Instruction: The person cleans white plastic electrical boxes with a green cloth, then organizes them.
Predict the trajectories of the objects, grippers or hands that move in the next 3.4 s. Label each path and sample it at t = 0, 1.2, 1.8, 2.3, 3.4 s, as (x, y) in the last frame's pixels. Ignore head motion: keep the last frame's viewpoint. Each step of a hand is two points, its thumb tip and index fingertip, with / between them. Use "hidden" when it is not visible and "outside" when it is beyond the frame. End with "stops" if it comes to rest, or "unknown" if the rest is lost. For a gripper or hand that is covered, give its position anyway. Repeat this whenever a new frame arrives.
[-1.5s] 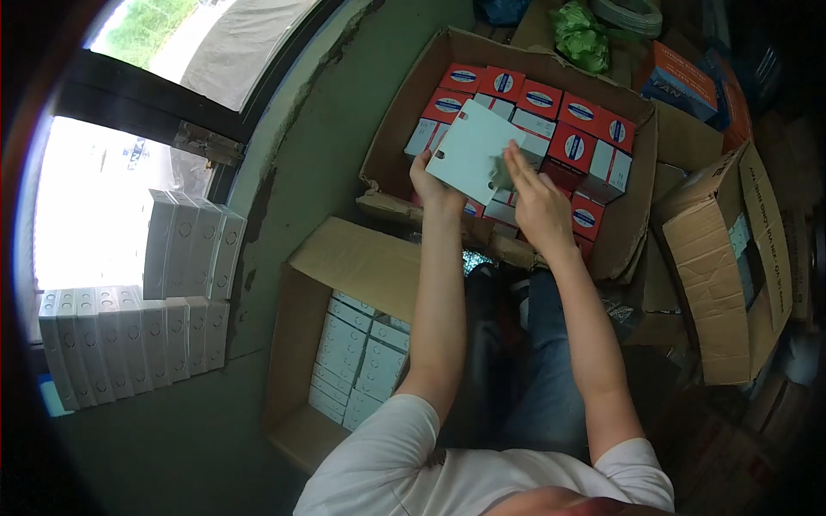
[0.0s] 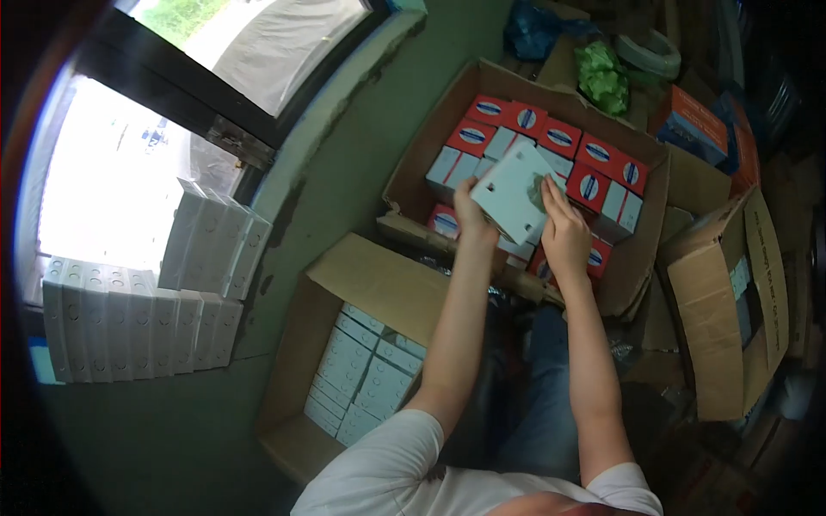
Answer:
white plastic electrical box: (516, 192) (517, 185) (522, 151) (583, 161) (577, 165)
green cloth: (537, 192) (563, 207) (540, 217) hidden (527, 175)
left hand: (471, 177)/(492, 170) (465, 175)/(493, 158) (521, 173)/(522, 167) (559, 197)/(552, 157) (518, 185)/(524, 166)
right hand: (551, 214)/(538, 184) (570, 208)/(569, 186) (554, 188)/(534, 186) (580, 179)/(559, 174) (588, 180)/(589, 165)

